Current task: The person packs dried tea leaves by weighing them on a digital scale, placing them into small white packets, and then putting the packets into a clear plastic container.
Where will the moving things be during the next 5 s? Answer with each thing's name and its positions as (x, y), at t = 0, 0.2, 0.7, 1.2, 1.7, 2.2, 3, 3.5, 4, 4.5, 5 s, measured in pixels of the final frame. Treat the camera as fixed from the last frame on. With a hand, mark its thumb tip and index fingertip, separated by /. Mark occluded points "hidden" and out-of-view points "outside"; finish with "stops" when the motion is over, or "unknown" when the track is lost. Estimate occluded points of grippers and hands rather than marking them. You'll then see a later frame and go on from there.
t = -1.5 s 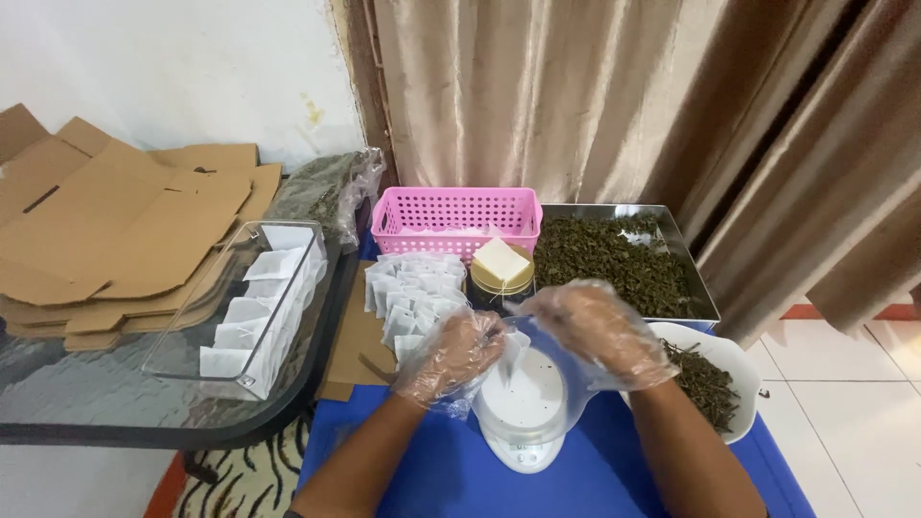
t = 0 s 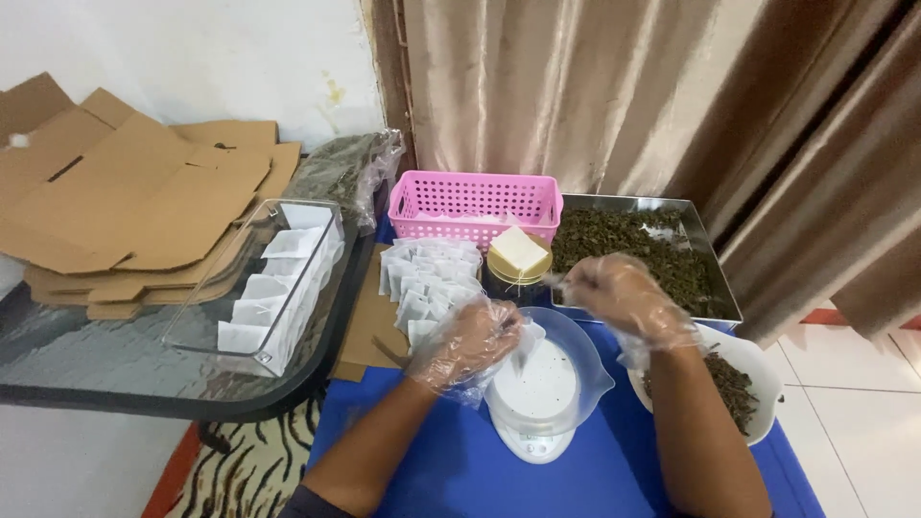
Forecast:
right hand: (568, 303)/(563, 300) (552, 309)/(551, 309) (541, 325)/(533, 324) (547, 326)/(551, 331) (541, 339)/(544, 335) (649, 267)/(656, 291) (615, 238)/(610, 238) (589, 256)/(587, 248) (622, 266)/(625, 254) (607, 301)/(603, 291) (619, 246)/(617, 245)

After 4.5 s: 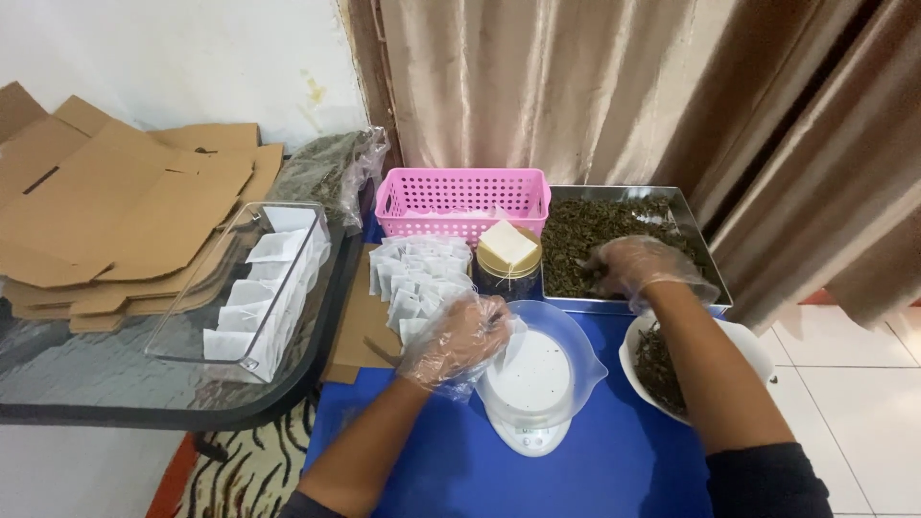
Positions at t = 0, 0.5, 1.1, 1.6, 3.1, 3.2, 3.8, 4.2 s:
right hand: (599, 293)/(595, 283) (609, 238)/(607, 237) (539, 306)/(538, 311) (528, 315)/(532, 323) (531, 325)/(522, 327) (536, 318)/(531, 323) (538, 322)/(531, 318) (523, 364)/(521, 350)

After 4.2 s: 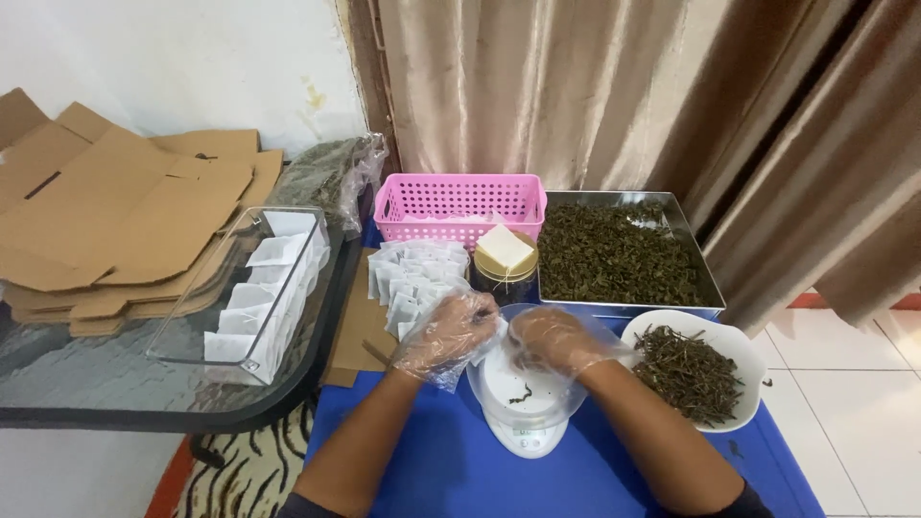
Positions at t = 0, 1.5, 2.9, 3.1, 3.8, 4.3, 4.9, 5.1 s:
small white tea packet: (497, 332) (517, 340) stops
left hand: (496, 321)/(498, 320) (515, 329)/(516, 328) (500, 328)/(504, 323) (499, 329)/(502, 323) (498, 329)/(501, 323) (500, 330)/(503, 325) (497, 327)/(501, 322) (493, 329)/(497, 323)
right hand: (519, 365)/(517, 352) (547, 306)/(529, 321) (636, 256)/(631, 259) (609, 257)/(609, 264) (633, 252)/(632, 245) (540, 306)/(537, 300) (581, 241)/(580, 236) (605, 233)/(598, 235)

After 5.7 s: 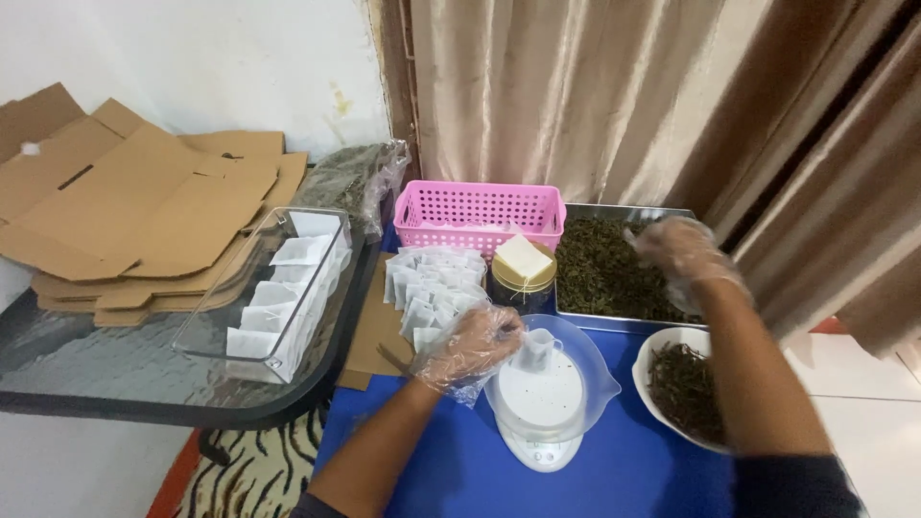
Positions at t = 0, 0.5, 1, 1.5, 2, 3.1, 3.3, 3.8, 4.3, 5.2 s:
right hand: (629, 253)/(634, 255) (680, 294)/(721, 327) (618, 289)/(611, 278) (627, 260)/(625, 262) (590, 284)/(592, 281) (634, 281)/(636, 276) (634, 272)/(637, 265) (574, 296)/(576, 296) (558, 326)/(552, 322) (549, 344)/(544, 343)

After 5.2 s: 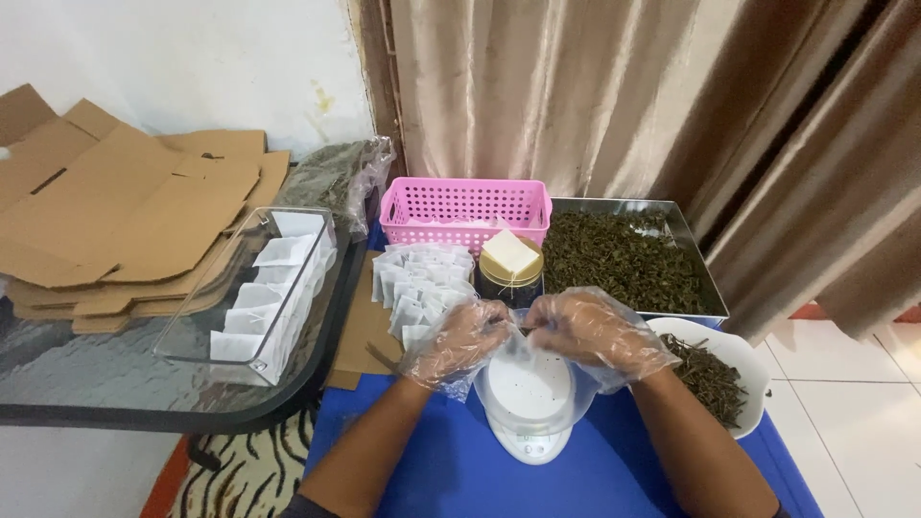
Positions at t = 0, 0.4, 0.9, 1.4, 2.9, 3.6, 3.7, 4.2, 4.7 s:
right hand: (534, 337)/(529, 336) (538, 332)/(533, 321) (527, 328)/(525, 321) (537, 338)/(531, 329) (646, 255)/(644, 253) (627, 262)/(628, 257) (633, 253)/(630, 250) (571, 281)/(567, 275) (535, 323)/(520, 314)

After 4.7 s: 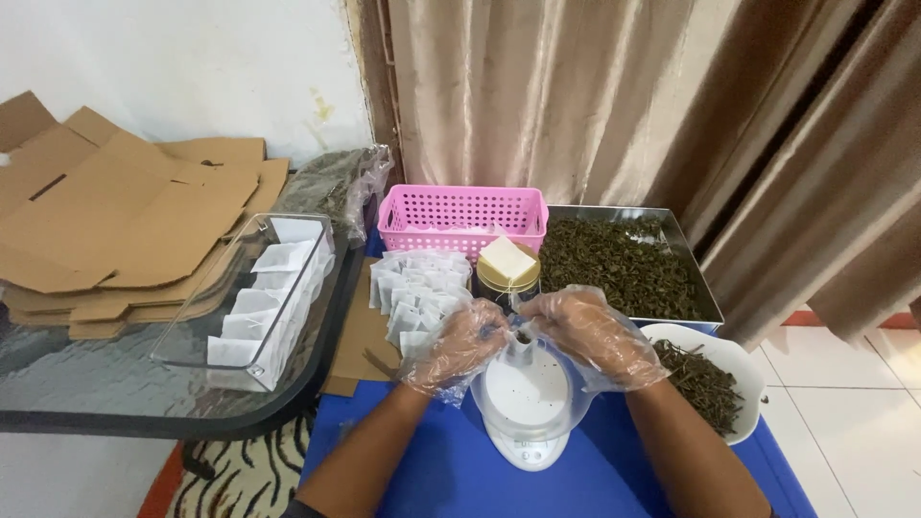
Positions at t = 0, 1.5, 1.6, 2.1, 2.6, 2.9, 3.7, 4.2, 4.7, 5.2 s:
small white tea packet: (520, 348) (519, 349) (516, 348) (516, 346) (522, 344) (522, 344) (522, 338) (543, 390) stops
left hand: (500, 335)/(504, 333) (502, 330)/(505, 329) (501, 330)/(504, 326) (509, 333)/(511, 331) (511, 335)/(509, 332) (513, 336)/(512, 330) (512, 328)/(514, 327) (491, 307)/(496, 314) (501, 310)/(503, 315) (506, 314)/(508, 317)
right hand: (530, 329)/(516, 320) (516, 347)/(520, 338) (517, 344)/(520, 336) (516, 341)/(516, 334) (531, 328)/(534, 322) (517, 329)/(520, 325) (536, 330)/(529, 326) (546, 336)/(546, 333) (559, 331)/(555, 325) (556, 333)/(558, 328)

